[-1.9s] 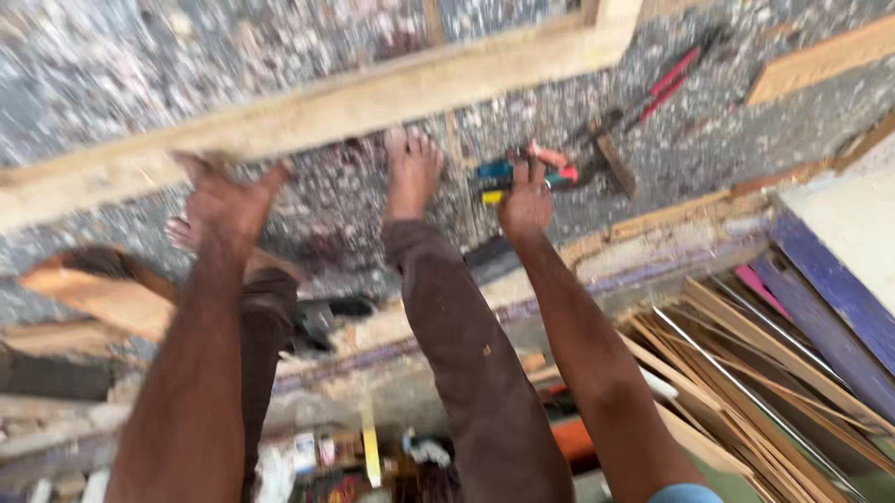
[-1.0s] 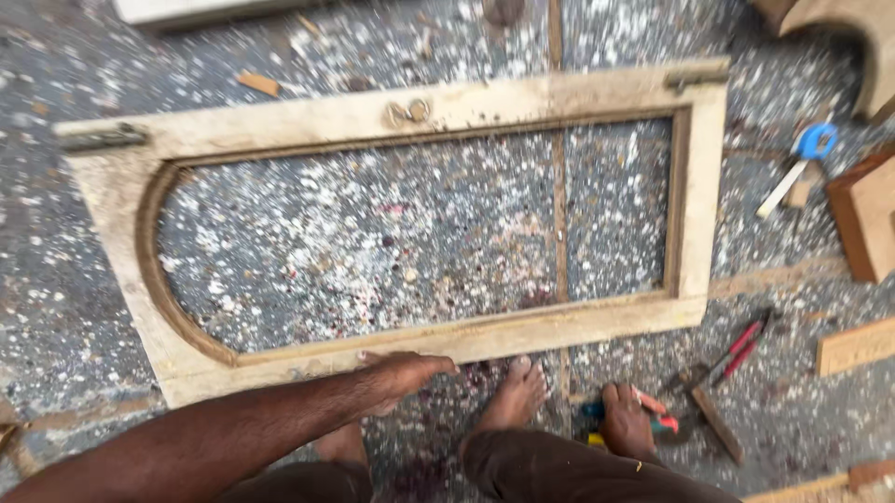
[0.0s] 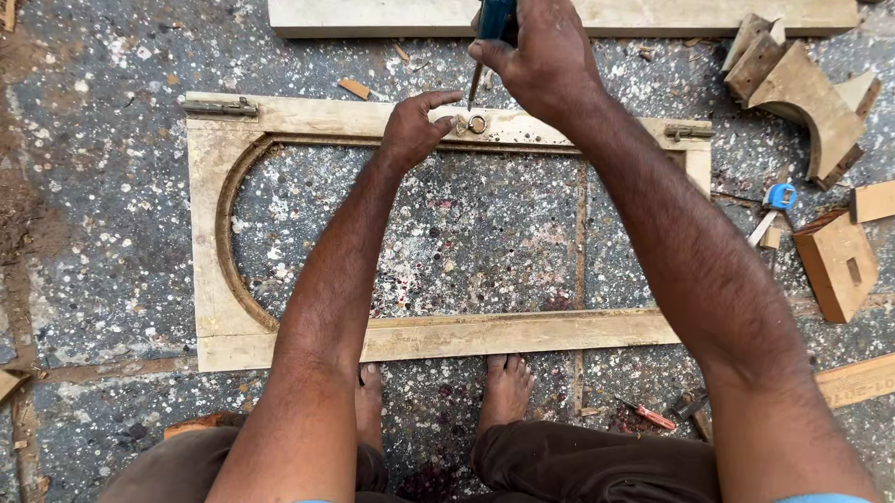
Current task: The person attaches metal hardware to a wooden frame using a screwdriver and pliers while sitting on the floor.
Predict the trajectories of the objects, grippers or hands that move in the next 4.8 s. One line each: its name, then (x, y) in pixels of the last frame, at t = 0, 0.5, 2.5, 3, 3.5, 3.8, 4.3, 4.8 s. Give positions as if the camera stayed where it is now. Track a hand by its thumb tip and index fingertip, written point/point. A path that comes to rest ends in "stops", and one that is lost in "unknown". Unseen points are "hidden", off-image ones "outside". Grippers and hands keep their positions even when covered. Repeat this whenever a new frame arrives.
teal-handled screwdriver: (489, 28) (474, 67) (493, 104) (486, 102) (488, 77) (499, 73) (517, 68) (516, 84)
left hand: (456, 120)/(463, 96) (459, 131)/(462, 123) (492, 122)/(485, 109) (489, 117)/(485, 111) (494, 111)/(488, 108) (495, 113)/(492, 113) (484, 113)/(491, 95) (485, 128)/(488, 112)
right hand: (476, 50)/(502, 9) (476, 75)/(487, 62) unknown

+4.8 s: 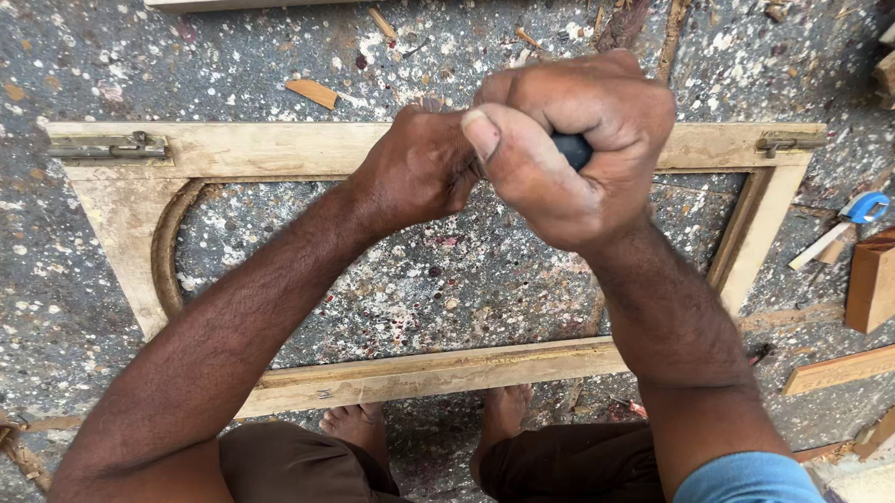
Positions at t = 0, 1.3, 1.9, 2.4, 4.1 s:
teal-handled screwdriver: (568, 149) (581, 207) (641, 244) (545, 154) (566, 145)
left hand: (502, 152)/(509, 133) (489, 159)/(516, 143) (498, 167)/(530, 148) (517, 147)/(535, 133) (541, 145)/(546, 114)
right hand: (495, 118)/(529, 172) (494, 147)/(514, 195) (518, 172)/(534, 208) (598, 100)/(565, 107) (593, 114)/(556, 132)

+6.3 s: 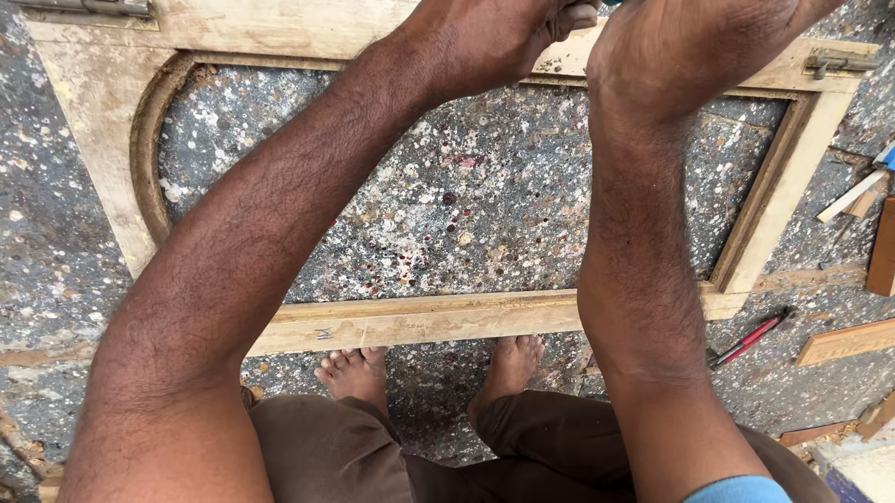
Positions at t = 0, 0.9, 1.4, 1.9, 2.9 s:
teal-handled screwdriver: (613, 3) (606, 4) outside outside hidden
right hand: outside/(704, 8) outside/(703, 12) outside/(713, 1) outside/(682, 7) outside/(651, 6)

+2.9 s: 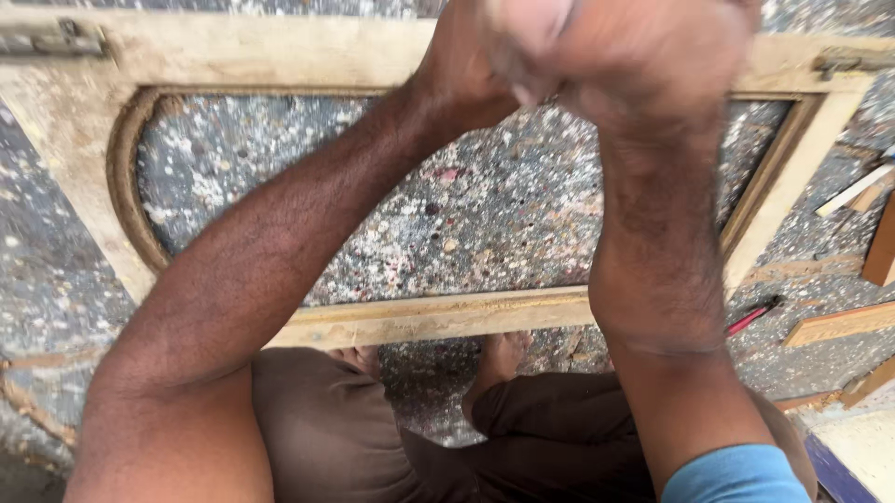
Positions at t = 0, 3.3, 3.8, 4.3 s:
teal-handled screwdriver: hidden (509, 17) (518, 19) (565, 10)
left hand: (567, 50)/(568, 16) (498, 26)/(501, 23) (495, 35)/(497, 32) (606, 2)/(601, 16)

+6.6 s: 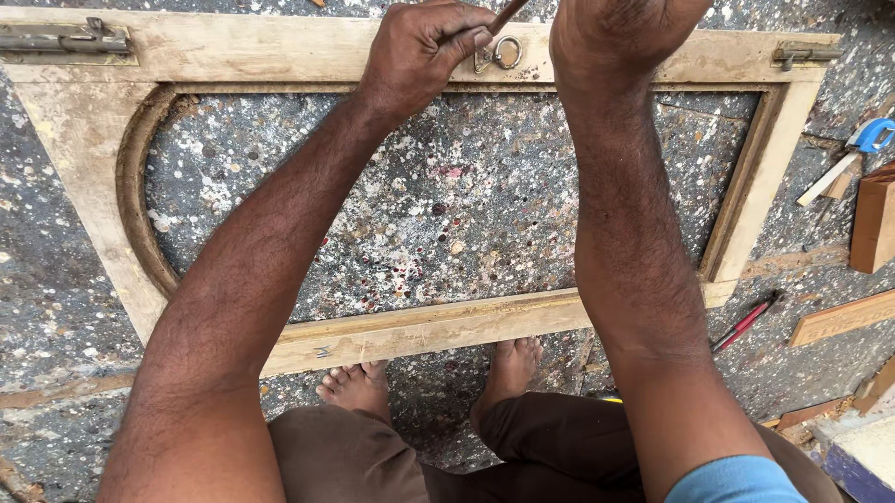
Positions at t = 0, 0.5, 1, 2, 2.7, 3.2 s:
teal-handled screwdriver: (509, 11) (511, 10) (535, 10) hidden hidden (486, 11)
left hand: (484, 33)/(494, 27) (480, 36)/(490, 29) (581, 9)/(578, 12) (564, 16)/outside (556, 21)/outside (556, 20)/outside

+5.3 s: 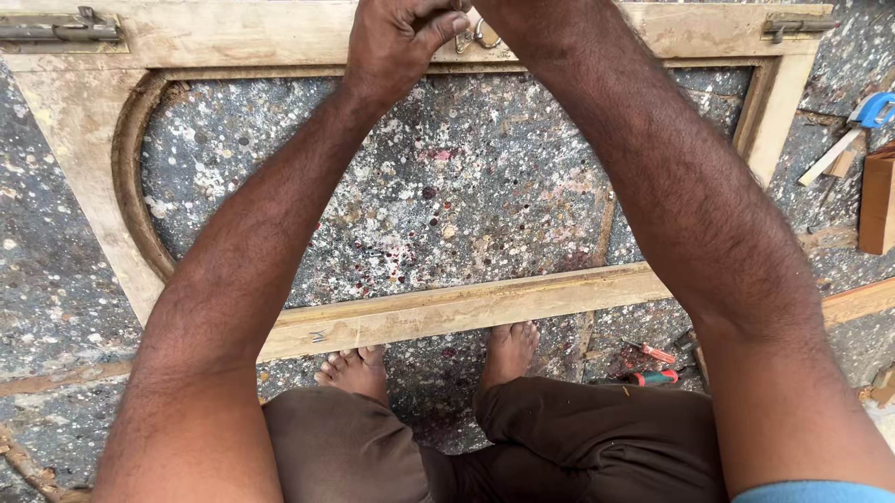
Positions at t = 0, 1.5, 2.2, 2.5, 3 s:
left hand: (466, 19)/(465, 17) (478, 29)/(479, 2) (478, 23)/(474, 33) (469, 32)/(477, 25) (494, 28)/(495, 3)

